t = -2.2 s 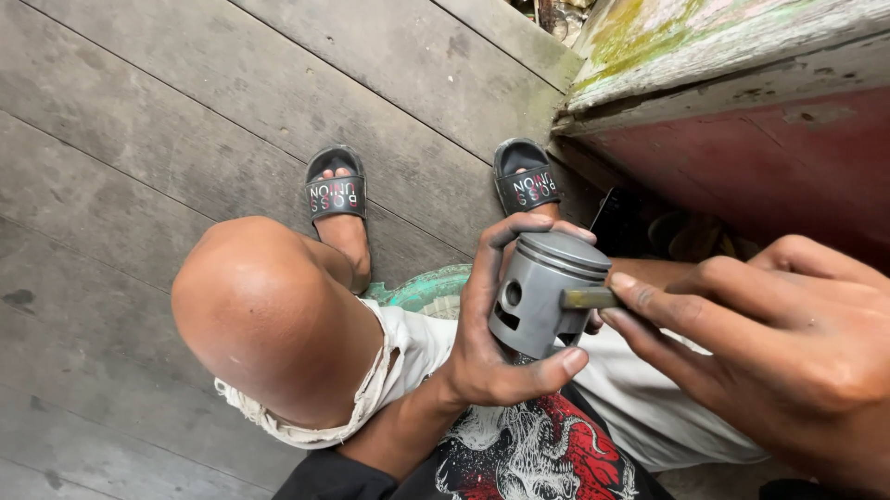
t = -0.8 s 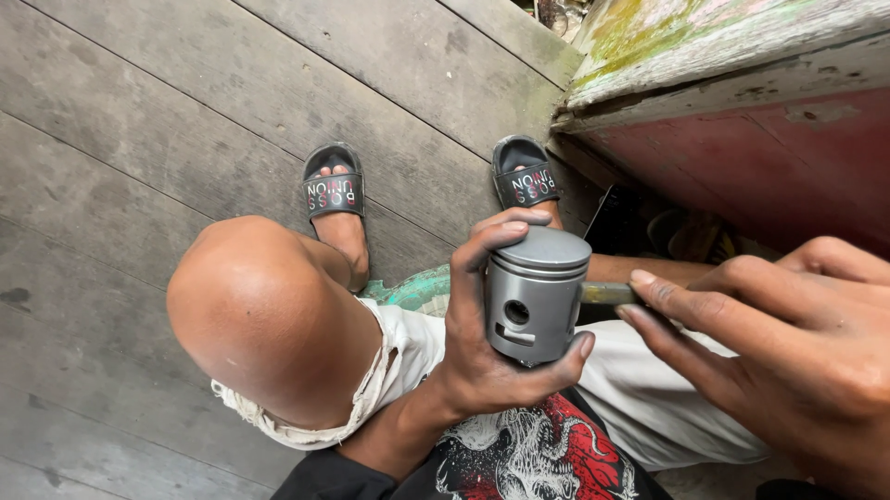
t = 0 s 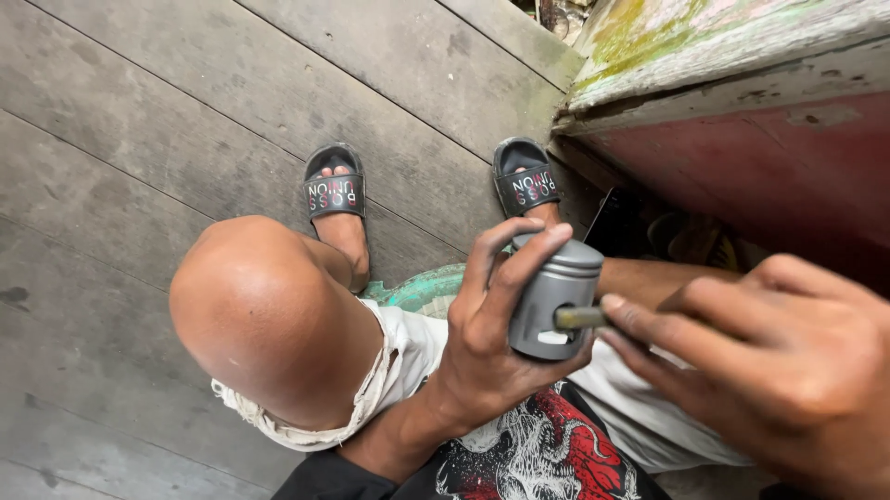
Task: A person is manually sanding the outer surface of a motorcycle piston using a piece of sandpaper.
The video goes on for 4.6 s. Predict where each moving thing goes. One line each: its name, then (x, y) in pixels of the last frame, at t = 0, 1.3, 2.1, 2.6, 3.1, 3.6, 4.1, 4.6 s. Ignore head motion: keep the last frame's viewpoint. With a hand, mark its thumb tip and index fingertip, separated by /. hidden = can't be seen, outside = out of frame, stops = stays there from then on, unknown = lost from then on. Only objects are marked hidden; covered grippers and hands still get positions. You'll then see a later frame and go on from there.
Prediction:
gray metal motorcycle piston: (555, 297) (548, 281) (562, 294) (562, 301) (571, 318) (558, 314) stops
yellow utility knife wrapped with sandpaper: (598, 318) (607, 294) (594, 337) (655, 271) (645, 257) (647, 295) (640, 306) (636, 322)
left hand: (590, 334)/(561, 229) (560, 311)/(543, 216) (598, 340)/(556, 225) (610, 353)/(558, 223) (586, 382)/(586, 247) (612, 358)/(586, 256) (599, 349)/(582, 252) (611, 349)/(573, 250)
right hand: (619, 337)/(620, 307) (632, 295)/(653, 302) (626, 352)/(621, 330) (654, 292)/(652, 252) (655, 268)/(655, 249) (602, 313)/(652, 310) (594, 307)/(647, 307) (579, 344)/(633, 337)

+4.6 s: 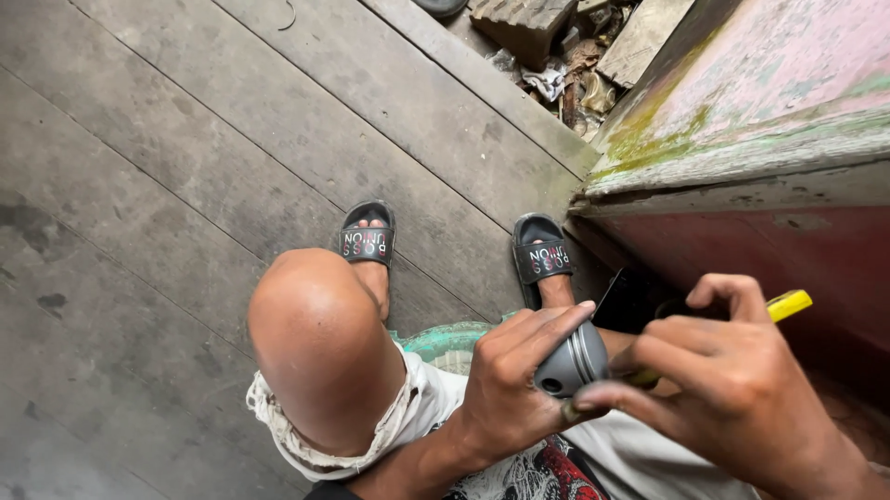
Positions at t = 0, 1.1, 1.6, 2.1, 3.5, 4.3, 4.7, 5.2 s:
yellow utility knife wrapped with sandpaper: (642, 376) (664, 338) (630, 360) (631, 359) (627, 377) (629, 381) (627, 386) (622, 385)
left hand: (619, 396)/(589, 306) (616, 390)/(594, 312) (610, 379)/(588, 305) (614, 370)/(597, 299) (592, 383)/(600, 310) (617, 386)/(596, 309) (590, 380)/(598, 307) (607, 382)/(593, 305)
right hand: (591, 392)/(639, 390) (637, 343)/(666, 340) (601, 381)/(648, 364) (594, 382)/(635, 351) (587, 407)/(616, 350) (597, 408)/(609, 332) (595, 416)/(652, 381) (594, 413)/(637, 366)

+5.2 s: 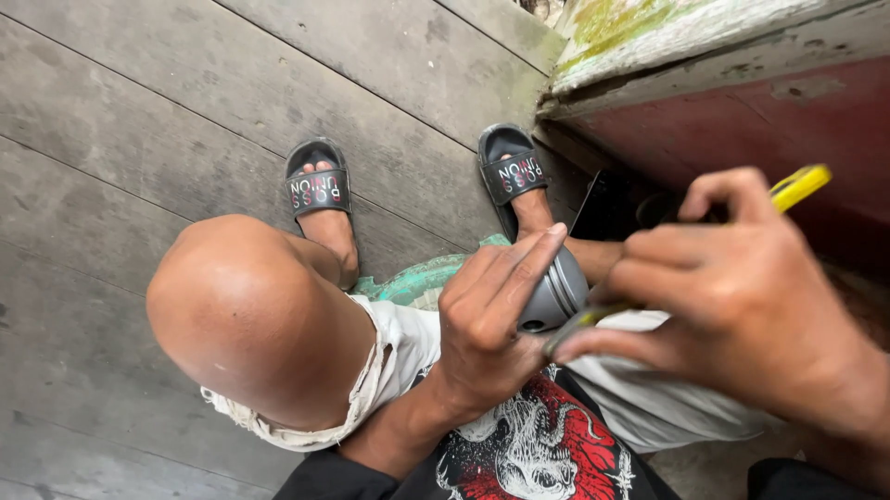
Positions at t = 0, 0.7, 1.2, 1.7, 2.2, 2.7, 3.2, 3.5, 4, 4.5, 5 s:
yellow utility knife wrapped with sandpaper: (599, 311) (600, 309) (608, 296) (620, 270) (625, 277) (614, 292) (593, 322) (605, 315) (636, 282) (610, 308) (593, 330)
left hand: (583, 311)/(559, 228) (585, 314)/(557, 222) (583, 313)/(554, 224) (582, 311)/(551, 224) (586, 312)/(555, 227) (600, 316)/(550, 228) (579, 322)/(548, 231) (592, 318)/(545, 228) (584, 329)/(549, 230) stops
right hand: (572, 346)/(615, 288) (569, 349)/(624, 297) (576, 333)/(649, 298) (581, 307)/(647, 277) (587, 308)/(656, 283) (574, 324)/(673, 307) (573, 346)/(631, 303) (582, 341)/(646, 313) (595, 312)/(673, 292) (580, 341)/(660, 306) (565, 357)/(621, 314)

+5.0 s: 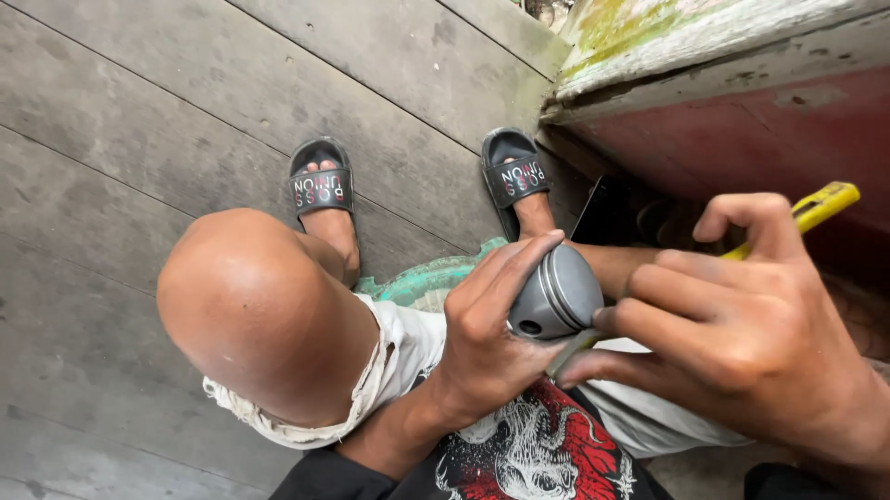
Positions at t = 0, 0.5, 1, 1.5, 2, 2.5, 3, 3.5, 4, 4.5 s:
yellow utility knife wrapped with sandpaper: (595, 335) (613, 323) (639, 308) (615, 331) (597, 339) (617, 299) (629, 308) (607, 335) (613, 334) (631, 320)
right hand: (567, 361)/(624, 319) (582, 347)/(661, 329) (602, 345)/(679, 326) (583, 349)/(652, 330) (564, 363)/(642, 341) (585, 335)/(665, 302) (593, 333)/(655, 305) (578, 352)/(651, 342) (592, 347)/(649, 330) (604, 349)/(660, 322)

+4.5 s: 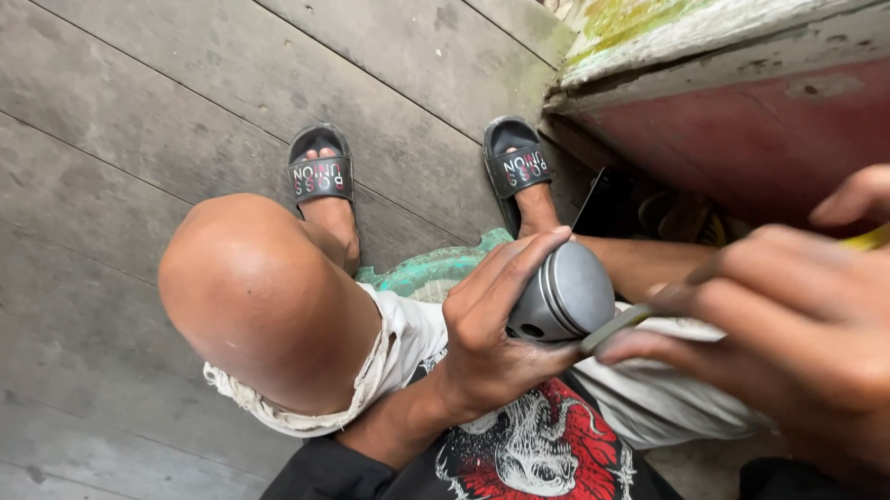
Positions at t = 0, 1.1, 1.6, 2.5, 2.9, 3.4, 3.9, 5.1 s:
yellow utility knife wrapped with sandpaper: (638, 314) (622, 331) (621, 340) (636, 328) (611, 346) (644, 313) (622, 326) (642, 310)
left hand: (593, 327)/(564, 233) (585, 315)/(568, 255) (589, 315)/(576, 263) (591, 315)/(575, 261) (589, 322)/(572, 255) (596, 320)/(560, 242) (596, 332)/(559, 238) (601, 335)/(569, 238)
right hand: (610, 343)/(668, 316) (588, 346)/(654, 344) (592, 358)/(651, 353) (609, 360)/(657, 324) (574, 356)/(649, 352) (622, 356)/(671, 316) (605, 345)/(641, 324) (610, 345)/(671, 322)

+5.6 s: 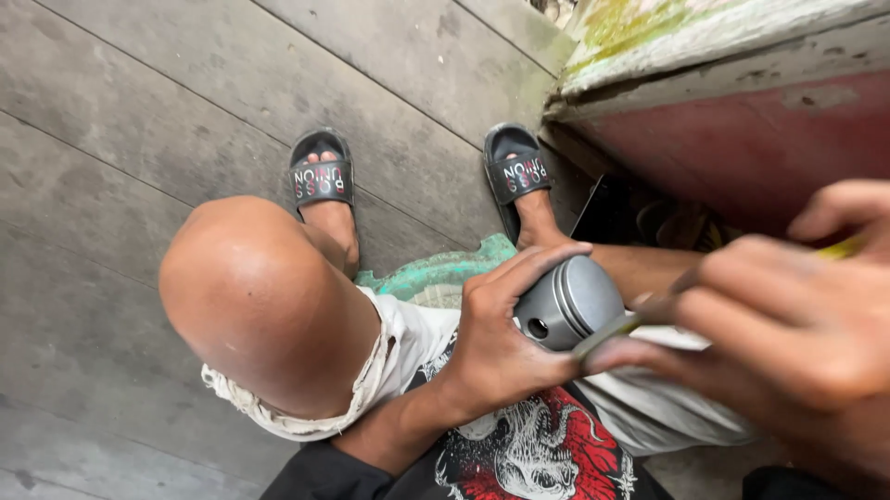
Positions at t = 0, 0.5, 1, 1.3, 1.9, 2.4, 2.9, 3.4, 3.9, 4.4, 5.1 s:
gray metal motorcycle piston: (569, 306) (580, 319) (572, 307) (569, 312) (568, 311) (572, 322) (574, 332) (561, 325) stops
yellow utility knife wrapped with sandpaper: (630, 324) (669, 304) (652, 305) (618, 346) (642, 330) (633, 357) (683, 339) (645, 339) (616, 370) (630, 359) (660, 327)
left hand: (592, 352)/(586, 247) (615, 388)/(610, 272) (595, 355)/(594, 251) (601, 360)/(589, 258) (594, 364)/(587, 258) (604, 377)/(599, 276) (578, 325)/(608, 305) (562, 313)/(597, 294) (565, 325)/(599, 298) (574, 335)/(595, 289) (588, 346)/(595, 277)
right hand: (592, 339)/(650, 321) (641, 358)/(686, 317) (620, 337)/(672, 310) (581, 355)/(650, 341) (629, 361)/(664, 338) (605, 385)/(649, 351) (652, 417)/(697, 339) (616, 376)/(668, 342) (581, 403)/(634, 356) (602, 375)/(646, 370) (636, 375)/(690, 331)

